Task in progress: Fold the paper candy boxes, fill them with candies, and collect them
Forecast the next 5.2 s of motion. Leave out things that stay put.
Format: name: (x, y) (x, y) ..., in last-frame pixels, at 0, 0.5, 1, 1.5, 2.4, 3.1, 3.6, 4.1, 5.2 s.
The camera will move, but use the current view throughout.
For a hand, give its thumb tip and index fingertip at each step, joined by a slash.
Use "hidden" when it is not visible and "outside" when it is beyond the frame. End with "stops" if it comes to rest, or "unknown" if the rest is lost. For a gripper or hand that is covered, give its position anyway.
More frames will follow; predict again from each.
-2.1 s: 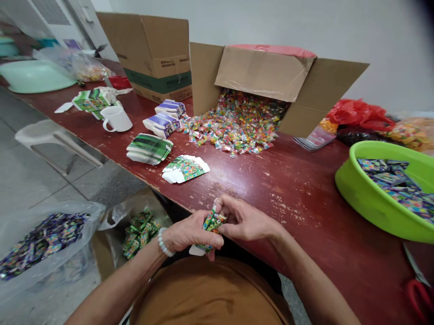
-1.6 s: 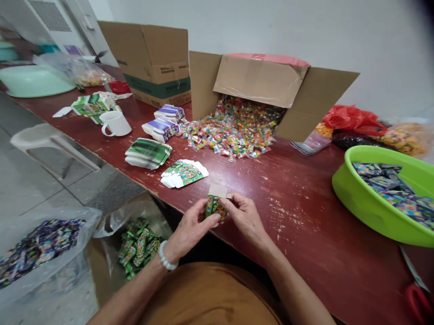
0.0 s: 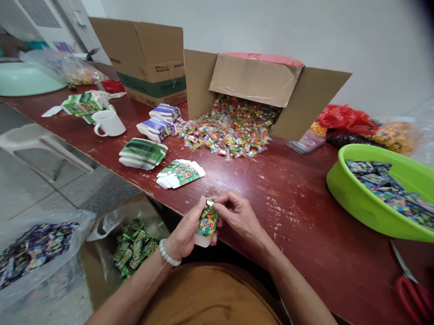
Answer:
green paper candy box: (207, 223) (207, 217) (200, 210) (193, 209) (206, 219) (203, 211) (202, 221) stops
pink wrapped candy: hidden hidden hidden (223, 175) (210, 204) (208, 203) hidden hidden hidden
handful of wrapped candies: hidden hidden (231, 149) (237, 162) (237, 167) stops
left hand: (207, 196)/(221, 203) (204, 195)/(219, 198) (204, 204)/(205, 198) (192, 201)/(187, 196) (211, 226)/(214, 207) (208, 216)/(214, 202) (203, 201)/(212, 208) (207, 203)/(216, 206) (208, 197)/(216, 194)
right hand: (215, 204)/(215, 207) (213, 202)/(213, 208) (219, 158)/(221, 145) (225, 170)/(224, 170) (215, 198)/(213, 194) (217, 197)/(214, 196) (212, 202)/(214, 197) (213, 202)/(214, 197) (208, 208)/(211, 206)

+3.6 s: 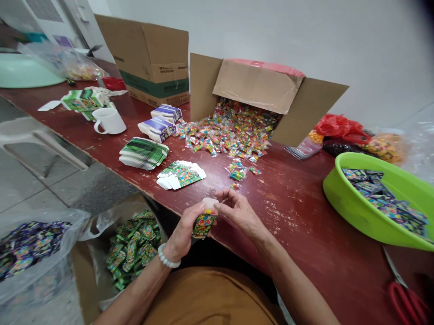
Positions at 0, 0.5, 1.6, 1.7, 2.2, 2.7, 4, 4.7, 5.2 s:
green paper candy box: (183, 173) (183, 173) (183, 173) (183, 173) (183, 173) (183, 173) (183, 173) (197, 191) (202, 236)
left hand: (206, 203)/(214, 210) (210, 205)/(218, 208) (212, 199)/(218, 197) (208, 196)/(219, 198) (206, 206)/(217, 200) (205, 206)/(215, 201) (161, 201)/(161, 191) (195, 188)/(191, 191) (209, 239)/(219, 241)
right hand: (215, 205)/(217, 199) (216, 205)/(217, 199) (211, 210)/(213, 209) (212, 209)/(215, 210) (210, 219)/(209, 219) (208, 211)/(209, 217) (233, 185)/(237, 178) (225, 194)/(228, 185) (208, 210)/(204, 204)

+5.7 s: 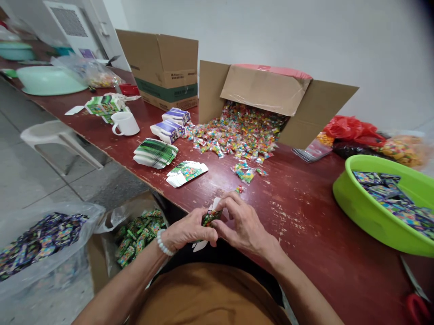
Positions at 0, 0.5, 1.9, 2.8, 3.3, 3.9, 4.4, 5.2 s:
green paper candy box: (210, 219) (210, 224) (215, 224) (216, 221) (211, 211) (209, 201) (221, 224) (221, 219)
colorful wrapped candy: (240, 190) (240, 190) (240, 190) (240, 190) (238, 190) (236, 192) (228, 194) (227, 203)
left hand: (222, 238)/(220, 236) (224, 236)/(220, 233) (218, 207)/(217, 203) (213, 195)/(228, 197) (217, 197)/(218, 192) (207, 193)/(200, 188) (220, 233)/(224, 219) (224, 230)/(230, 209)
right hand: (218, 221)/(216, 216) (219, 225)/(217, 210) (221, 205)/(224, 202) (221, 202)/(222, 207) (228, 197)/(222, 190) (238, 187)/(235, 190) (230, 193)/(231, 192) (229, 197)/(231, 200)

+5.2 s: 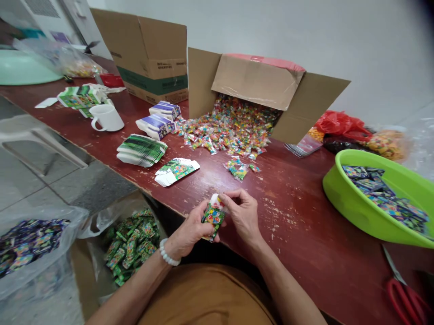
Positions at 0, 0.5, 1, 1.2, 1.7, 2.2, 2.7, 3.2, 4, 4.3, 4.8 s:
green paper candy box: (212, 219) (206, 218) (207, 224) (203, 221) (204, 224) (203, 226) (205, 223) (202, 220) hidden hidden hidden
left hand: (215, 231)/(222, 208) (209, 201)/(219, 200) (211, 202)/(218, 207) (206, 199)/(215, 205) (207, 202)/(216, 207) (205, 196)/(218, 209) (204, 197)/(219, 200) (205, 199)/(214, 196) (137, 216)/(129, 206) (179, 181)/(171, 168) (186, 178)/(176, 166)
right hand: (221, 196)/(223, 199) (219, 204)/(220, 194) (214, 207)/(213, 195) (218, 204)/(211, 199) (219, 211)/(217, 205) (216, 212)/(211, 212) (211, 208)/(213, 210) (199, 240)/(205, 204) (190, 219)/(193, 196) (198, 213)/(195, 207) (200, 212)/(195, 209)

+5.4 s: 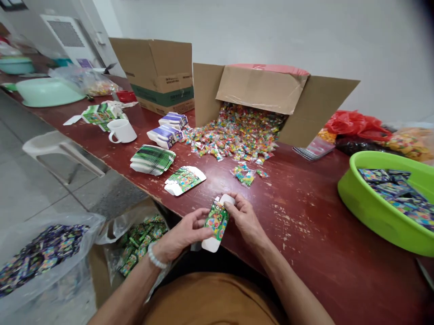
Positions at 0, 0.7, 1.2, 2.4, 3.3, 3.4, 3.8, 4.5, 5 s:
green paper candy box: (216, 221) (215, 230) (215, 225) (219, 219) (218, 232) (215, 233) (219, 229) (217, 227) (206, 215)
left hand: (219, 232)/(219, 218) (214, 248)/(230, 241) (224, 240)/(226, 247) (221, 223)/(210, 199) (216, 209)/(226, 216) (215, 207)/(229, 217) (217, 203)/(233, 216) (221, 202)/(227, 202) (209, 207)/(206, 195)
right hand: (223, 203)/(222, 198) (216, 221)/(216, 194) (222, 226)/(219, 219) (224, 210)/(231, 198) (227, 211)/(226, 213) unknown

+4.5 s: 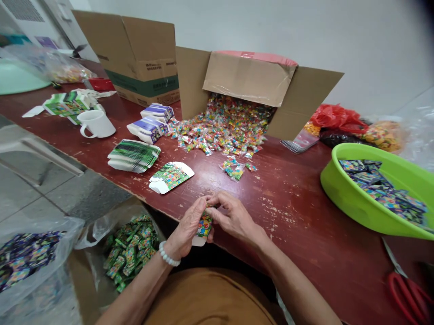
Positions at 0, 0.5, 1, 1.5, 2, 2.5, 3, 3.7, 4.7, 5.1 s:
green paper candy box: (203, 226) (193, 214) (190, 213) (190, 216) (201, 222) (202, 224) (198, 229) (199, 230) (180, 229) hidden
blue-green wrapped candy: (235, 174) (227, 173) (237, 193) (238, 195) (214, 214) (211, 214) hidden hidden hidden hidden
left hand: (207, 200)/(215, 198) (196, 205)/(193, 192) (192, 210)/(185, 208) (197, 218)/(196, 216) (207, 230)/(210, 224) (210, 228)/(215, 212) (203, 207)/(209, 211) (198, 199)/(213, 199) (184, 210)/(188, 204) (131, 215)/(127, 204)
right hand: (211, 205)/(209, 207) (230, 174)/(228, 175) (247, 181)/(242, 180) (237, 198)/(241, 197) (219, 217)/(215, 214) (215, 208)/(214, 204) (213, 213)/(213, 201) (205, 212)/(206, 214) (177, 251)/(179, 204) (205, 215)/(203, 198)

